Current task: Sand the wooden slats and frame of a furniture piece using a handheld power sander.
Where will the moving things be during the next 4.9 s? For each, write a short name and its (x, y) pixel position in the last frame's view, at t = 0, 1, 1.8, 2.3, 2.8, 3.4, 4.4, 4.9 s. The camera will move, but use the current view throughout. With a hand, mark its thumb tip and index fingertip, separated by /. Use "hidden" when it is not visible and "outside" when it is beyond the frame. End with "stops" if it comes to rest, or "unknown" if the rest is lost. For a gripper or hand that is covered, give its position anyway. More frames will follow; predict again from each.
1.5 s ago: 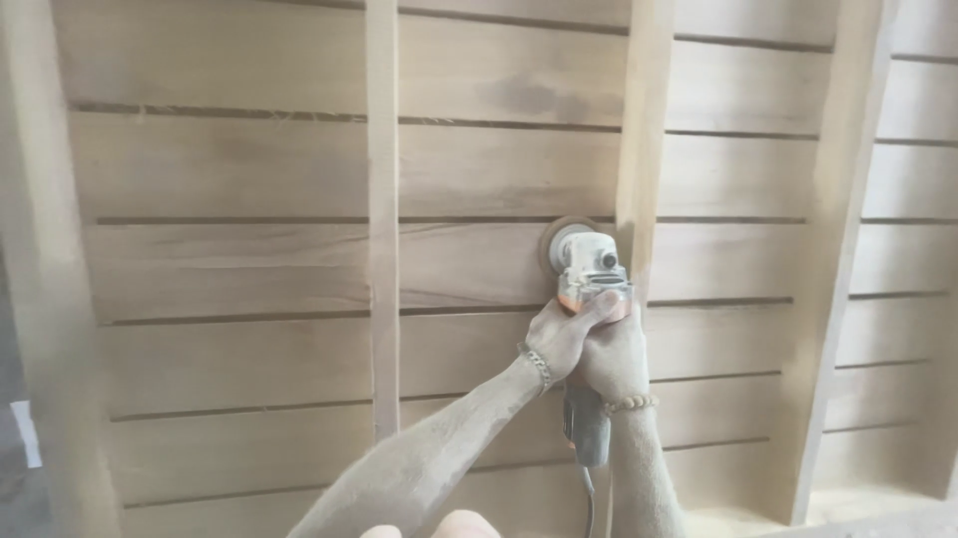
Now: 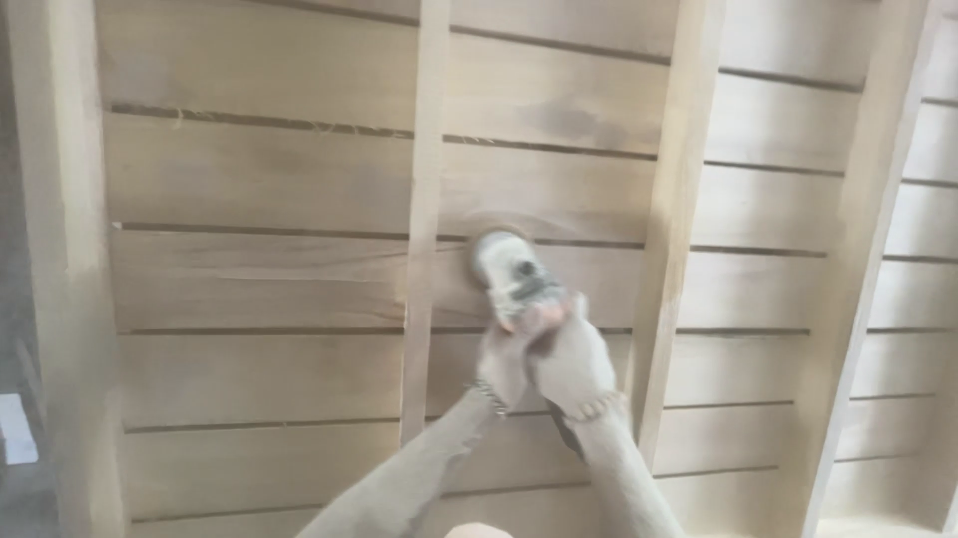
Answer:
corded disc sander: (527, 311) (506, 318) (608, 320) (511, 266) (505, 270) (504, 274) (640, 253) (650, 276)
left hand: (536, 312)/(544, 293) (505, 323)/(517, 310) (625, 326)/(615, 325) (502, 265)/(520, 264) (500, 270)/(515, 258) (502, 284)/(519, 262) (665, 262)/(620, 273) (678, 279)/(632, 286)
right hand: (539, 314)/(575, 302) (506, 340)/(543, 317) (591, 333)/(621, 324) (499, 296)/(546, 277) (512, 295)/(548, 277) (517, 302)/(544, 282) (615, 284)/(652, 272) (622, 296)/(630, 279)

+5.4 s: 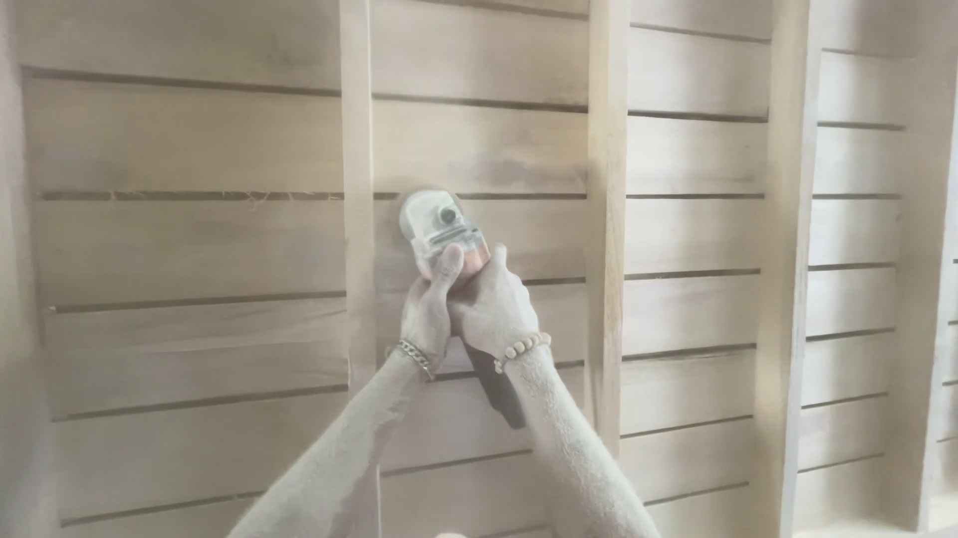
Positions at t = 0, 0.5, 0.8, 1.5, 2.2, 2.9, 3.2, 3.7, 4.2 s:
corded disc sander: (454, 259) (510, 288) (573, 302) (536, 297) (472, 298) (454, 262) (483, 259) (431, 332) (496, 272)
left hand: (451, 249)/(464, 254) (527, 286)/(538, 291) (589, 299)/(577, 304) (546, 299)/(543, 307) (491, 302)/(491, 301) (443, 261)/(457, 264) (491, 253)/(489, 273) (430, 328)/(452, 319) (507, 272)/(509, 278)
right hand: (450, 284)/(494, 267) (509, 312)/(544, 294) (562, 321)/(591, 312) (523, 320)/(554, 303) (475, 317)/(504, 292) (453, 290)/(488, 267) (463, 286)/(513, 268) (417, 365)/(465, 338) (489, 303)/(523, 275)

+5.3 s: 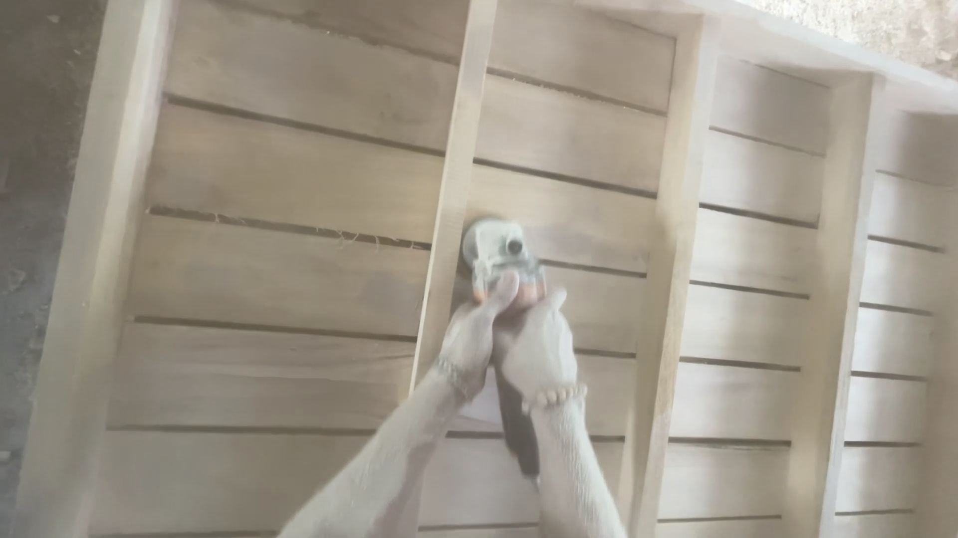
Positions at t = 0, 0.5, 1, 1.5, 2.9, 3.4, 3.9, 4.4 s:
corded disc sander: (507, 288) (603, 261) (628, 259) (605, 280) (608, 275) (557, 247) (587, 242) (535, 245)
left hand: (508, 281)/(526, 294) (601, 252)/(583, 280) (644, 249)/(625, 273) (614, 272)/(586, 293) (609, 272)/(609, 286) (564, 235)/(558, 262) (606, 232)/(563, 258) (538, 232)/(534, 248)
right hand: (495, 307)/(541, 307) (570, 282)/(601, 267) (606, 282)/(655, 279) (587, 300)/(609, 286) (585, 299)/(630, 294) (540, 273)/(588, 263) (568, 262)/(597, 267) (517, 268)/(570, 263)

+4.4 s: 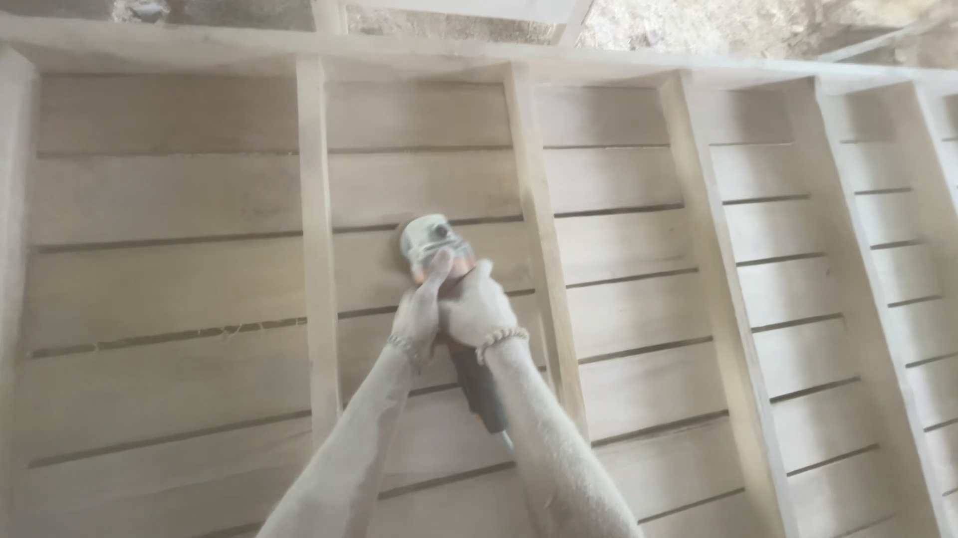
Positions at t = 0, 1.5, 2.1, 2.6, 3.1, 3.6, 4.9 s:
corded disc sander: (443, 267) (491, 304) (420, 303) (461, 275) (466, 245) (470, 252) (416, 217)
left hand: (440, 255)/(450, 272) (508, 295)/(504, 318) (412, 294)/(433, 304) (460, 273)/(460, 293) (469, 239)/(466, 262) (472, 240)/(461, 259) (411, 200)/(423, 228)
right hand: (427, 291)/(479, 278) (489, 324)/(512, 309) (408, 329)/(457, 306) (451, 301)/(489, 282) (441, 269)/(476, 251) (447, 286)/(486, 263) (393, 251)/(454, 235)

